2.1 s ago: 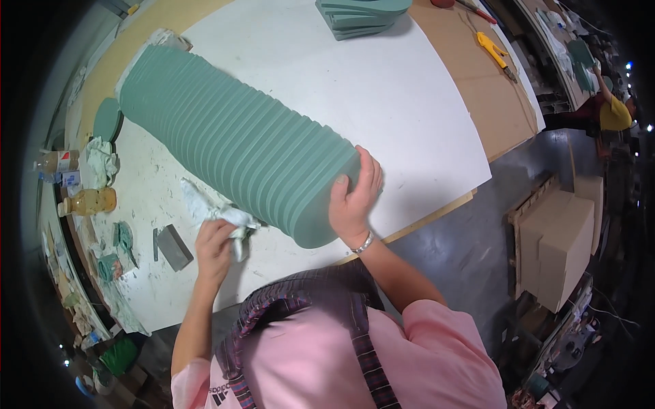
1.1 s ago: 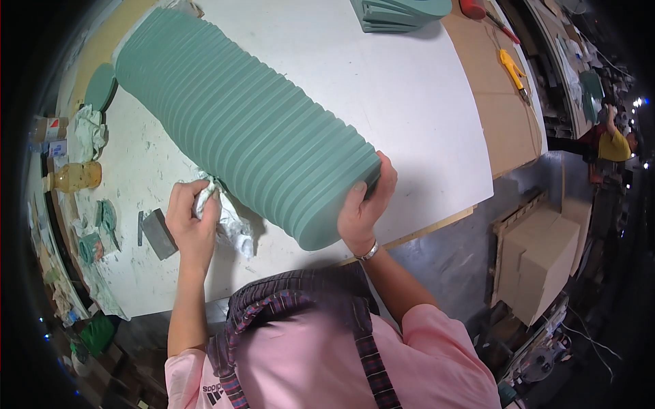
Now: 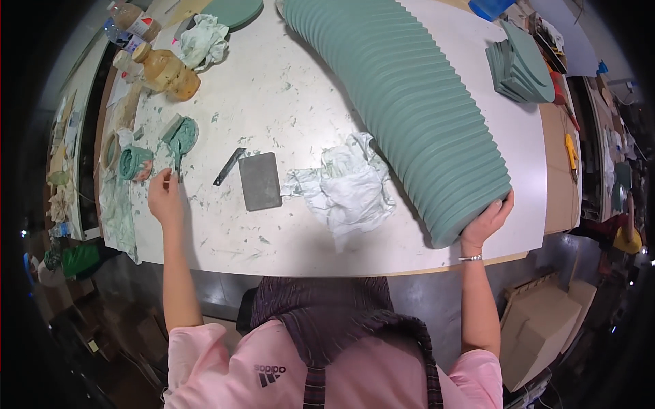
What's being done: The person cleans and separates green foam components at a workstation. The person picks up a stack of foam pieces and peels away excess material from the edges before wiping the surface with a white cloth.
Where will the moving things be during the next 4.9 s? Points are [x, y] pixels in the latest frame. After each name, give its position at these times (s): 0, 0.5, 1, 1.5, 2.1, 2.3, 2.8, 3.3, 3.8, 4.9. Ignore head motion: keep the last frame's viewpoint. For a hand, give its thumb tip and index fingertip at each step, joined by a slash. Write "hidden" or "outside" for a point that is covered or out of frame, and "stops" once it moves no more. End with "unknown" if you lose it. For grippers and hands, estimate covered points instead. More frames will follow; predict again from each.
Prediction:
scraper coated in green putty: [177, 153] [188, 139] [395, 139] [412, 127] [393, 109] [382, 99] [403, 107] [406, 103] [410, 109] [387, 157]
left hand: [172, 175]/[169, 171] [191, 153]/[195, 148] [367, 127]/[361, 132] [391, 112]/[385, 120] [374, 96]/[376, 99] [366, 86]/[371, 78] [384, 96]/[390, 87] [388, 92]/[393, 82] [393, 99]/[396, 85] [363, 153]/[362, 145]
right hand: [500, 199]/[509, 186] [493, 199]/[504, 186] [484, 201]/[501, 187] stops

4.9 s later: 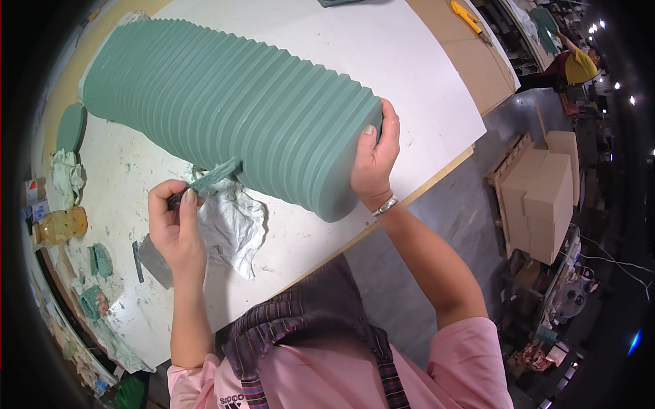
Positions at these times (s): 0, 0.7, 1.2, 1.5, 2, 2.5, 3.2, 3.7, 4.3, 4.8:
white cloth: [233, 225] [233, 225] [233, 225] [233, 225] [233, 225] [233, 225] [233, 225] [233, 225] [169, 57] [189, 45]
scraper coated in green putty: [212, 177] [223, 163] [187, 162] [159, 170] [173, 154] [189, 136] [118, 234] [100, 268] stops
left hand: [189, 192]/[185, 185] [199, 175]/[195, 169] [166, 182]/[162, 177] [148, 189]/[144, 185] [161, 172]/[156, 169] [175, 153]/[171, 148] [116, 249]/[113, 248] [118, 276]/[108, 273] [148, 71]/[145, 51] [179, 57]/[174, 48]
right hand: [367, 128]/[381, 100] [369, 129]/[382, 101] [368, 129]/[381, 100] [370, 131]/[381, 101] [373, 129]/[382, 103] [374, 131]/[384, 105] [387, 128]/[396, 102] [377, 124]/[387, 99] [365, 138]/[374, 111] [359, 153]/[367, 111]

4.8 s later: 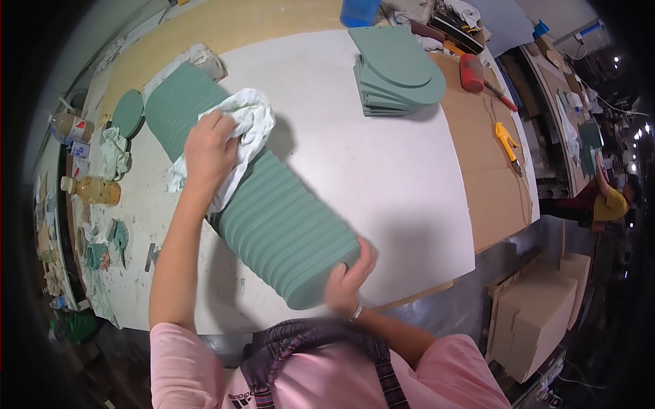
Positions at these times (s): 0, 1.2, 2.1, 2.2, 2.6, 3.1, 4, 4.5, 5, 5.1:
white cloth: [242, 131] [214, 125] [168, 189] [163, 166] [174, 157] [202, 99] [169, 124] [147, 141] [154, 121] [181, 89]
left hand: [232, 136]/[229, 128] [210, 116]/[214, 107] [159, 177]/[164, 168] [148, 154]/[150, 143] [168, 136]/[165, 131] [209, 89]/[205, 83] [167, 108]/[166, 103] [139, 124]/[139, 116] [152, 104]/[150, 97] [178, 78]/[175, 70]

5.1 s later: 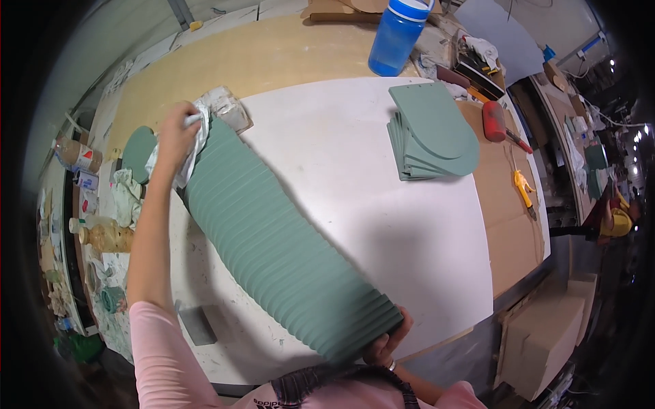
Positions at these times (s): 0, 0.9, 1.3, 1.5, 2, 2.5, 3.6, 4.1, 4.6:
white cloth: [192, 138] [180, 152] [232, 163] [209, 179] [181, 232] [187, 244] [286, 270] [276, 286] [261, 284]
left hand: [188, 126]/[184, 116] [173, 146]/[173, 136] [251, 149]/[249, 137] [213, 179]/[213, 169] [170, 214]/[172, 201] [180, 237]/[176, 222] [313, 297]/[315, 292] [294, 305]/[295, 296] [269, 296]/[269, 291]

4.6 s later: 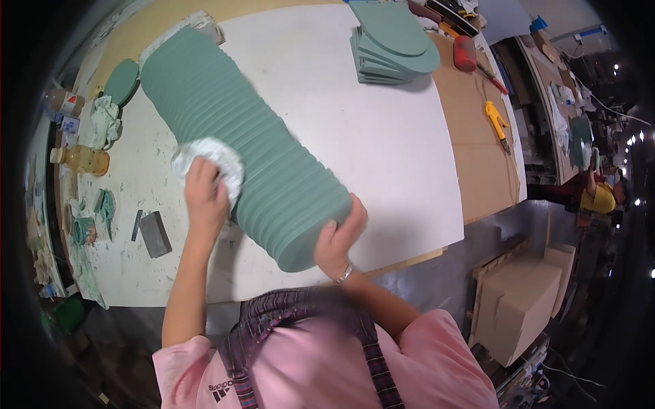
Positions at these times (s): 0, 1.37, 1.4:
white cloth: [213, 166] [214, 224] [211, 227]
left hand: [219, 181]/[219, 172] [207, 213]/[203, 204] [201, 222]/[196, 214]
right hand: [329, 221]/[353, 195] [274, 124]/[281, 129] [274, 125]/[279, 131]

